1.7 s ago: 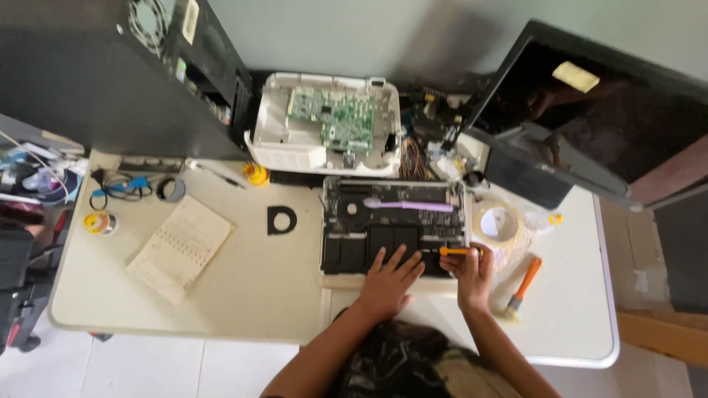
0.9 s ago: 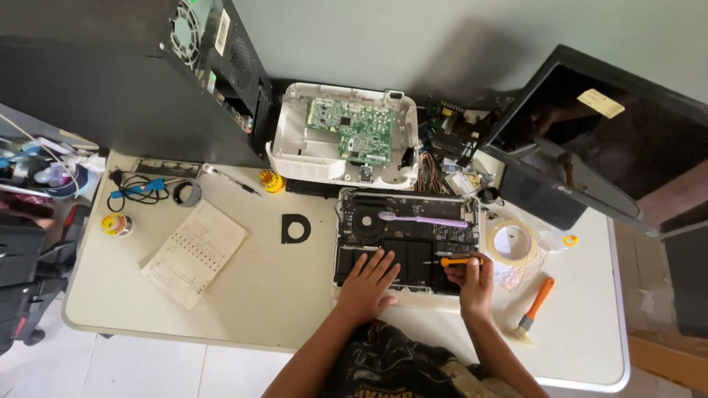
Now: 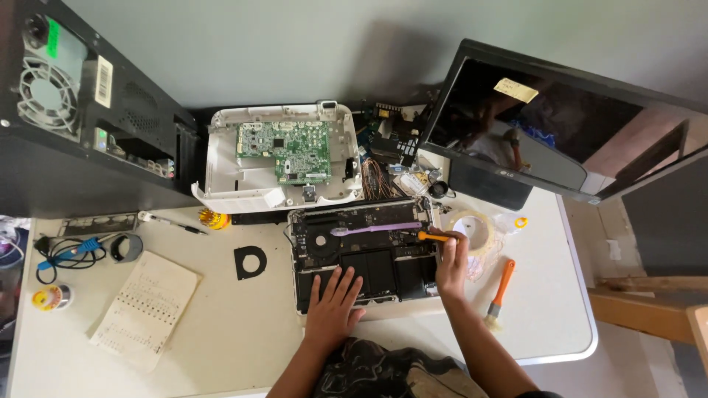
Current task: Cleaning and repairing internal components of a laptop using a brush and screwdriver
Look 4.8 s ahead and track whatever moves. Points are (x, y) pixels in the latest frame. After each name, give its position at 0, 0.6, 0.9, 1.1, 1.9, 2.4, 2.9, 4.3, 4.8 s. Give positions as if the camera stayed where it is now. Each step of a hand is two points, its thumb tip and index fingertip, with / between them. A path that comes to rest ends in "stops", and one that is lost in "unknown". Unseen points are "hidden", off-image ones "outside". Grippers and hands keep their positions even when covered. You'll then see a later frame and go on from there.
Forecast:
small orange screwdriver: (435, 235) (461, 215) (466, 213) (475, 211) (479, 220) (483, 226) (487, 236) (478, 234) (425, 270)
left hand: (364, 307)/(361, 276) (354, 318)/(348, 287) (354, 318)/(348, 287) (353, 317)/(348, 287) (353, 317)/(348, 286) (353, 317)/(349, 287) (353, 318)/(348, 288) (350, 319)/(348, 288) (364, 302)/(363, 283)
right hand: (452, 237)/(443, 234) (467, 220)/(468, 212) (476, 215)/(475, 207) (491, 213)/(490, 208) (487, 220)/(488, 214) (495, 228)/(497, 221) (509, 234)/(505, 233) (489, 239)/(491, 233) (448, 271)/(444, 260)

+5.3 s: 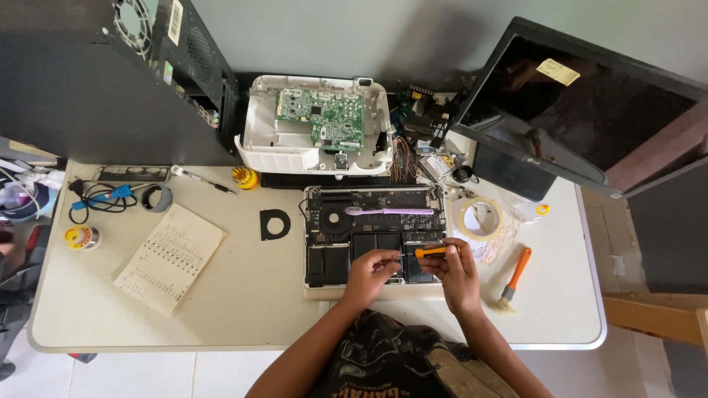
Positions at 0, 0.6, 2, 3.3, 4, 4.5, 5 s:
small orange screwdriver: (429, 252) (424, 252) (419, 257) (441, 240) (432, 240) (429, 241) (426, 242)
left hand: (402, 267)/(401, 255) (392, 262)/(393, 259) (395, 261)/(394, 262) (408, 284)/(408, 255) stops
right hand: (454, 249)/(446, 242) (446, 248)/(441, 238) (416, 264)/(417, 247) (438, 243)/(450, 228) (430, 242)/(440, 227) (427, 244)/(435, 228) (424, 246)/(430, 230)

